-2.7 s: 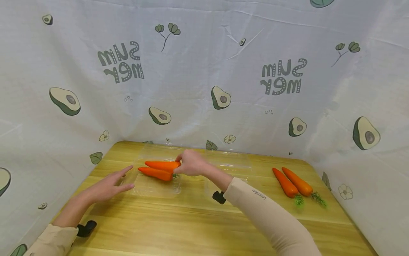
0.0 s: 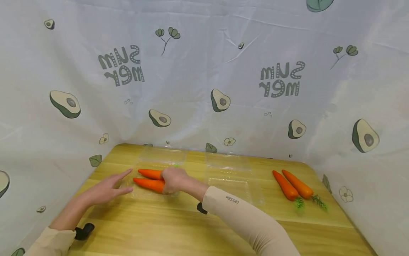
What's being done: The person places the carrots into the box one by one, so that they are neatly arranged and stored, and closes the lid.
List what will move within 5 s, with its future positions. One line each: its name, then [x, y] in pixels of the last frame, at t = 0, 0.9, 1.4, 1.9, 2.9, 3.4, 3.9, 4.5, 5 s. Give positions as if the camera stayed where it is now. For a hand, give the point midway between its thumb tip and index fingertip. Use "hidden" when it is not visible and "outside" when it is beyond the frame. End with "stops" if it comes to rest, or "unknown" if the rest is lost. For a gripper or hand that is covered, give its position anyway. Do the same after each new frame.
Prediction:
left hand: [139, 180] [138, 165] [140, 156] [142, 151] [146, 153] stops
right hand: [163, 185] [171, 165] [179, 157] [183, 154] [189, 156] [190, 157] [192, 161] stops

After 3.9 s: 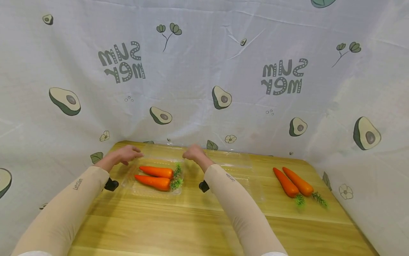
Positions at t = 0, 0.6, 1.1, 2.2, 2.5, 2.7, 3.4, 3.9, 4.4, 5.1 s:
left hand: [148, 154] [148, 154] [148, 153] [145, 150] [145, 148] [144, 148] [141, 145] [140, 144] [138, 145] [135, 152]
right hand: [192, 159] [191, 159] [192, 158] [195, 152] [196, 152] [195, 152] [194, 151] [194, 150] [192, 153] [189, 158]

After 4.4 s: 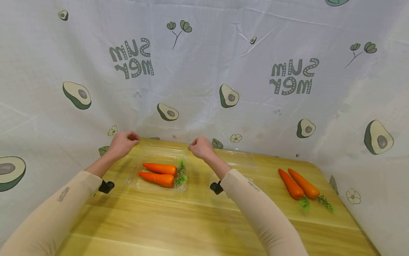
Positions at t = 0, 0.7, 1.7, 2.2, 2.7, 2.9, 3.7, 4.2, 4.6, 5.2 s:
left hand: [145, 141] [142, 148] [141, 155] [141, 156] [141, 158] [141, 160] [140, 168] [139, 171] [137, 182] [139, 187]
right hand: [198, 151] [195, 155] [191, 174] [187, 182] [194, 175] [195, 177] [195, 177] [196, 178] [199, 180] [197, 184]

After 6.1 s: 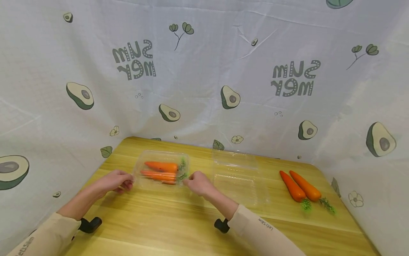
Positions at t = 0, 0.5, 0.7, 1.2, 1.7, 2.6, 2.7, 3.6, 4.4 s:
left hand: [139, 184] [138, 182] [139, 181] [140, 181] [138, 180] [139, 181] [139, 180] [138, 180] [136, 176]
right hand: [195, 185] [194, 185] [193, 184] [192, 185] [187, 185] [187, 186] [187, 186] [188, 187] [184, 184]

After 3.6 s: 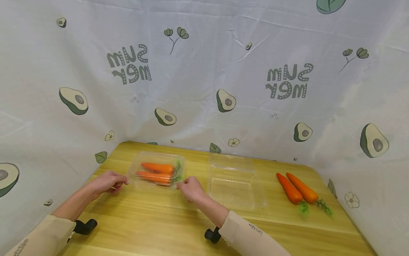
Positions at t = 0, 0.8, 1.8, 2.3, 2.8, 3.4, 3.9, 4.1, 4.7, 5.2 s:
left hand: [134, 184] [131, 181] [135, 162] [163, 165] [184, 170] [198, 176] [206, 179] [209, 181] [219, 186] [220, 186]
right hand: [185, 191] [180, 188] [190, 183] [203, 177] [219, 174] [236, 174] [248, 174] [254, 175] [267, 177] [278, 178]

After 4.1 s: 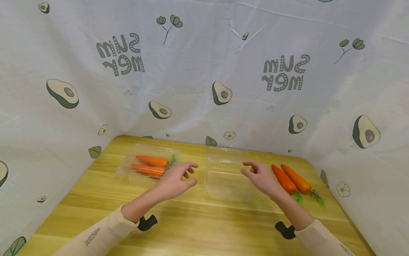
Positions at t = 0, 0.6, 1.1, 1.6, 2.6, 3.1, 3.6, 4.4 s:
left hand: [206, 175] [215, 179] stops
right hand: [250, 168] [263, 170] [273, 171] [285, 173] [299, 180] [302, 183] [301, 188] [303, 189]

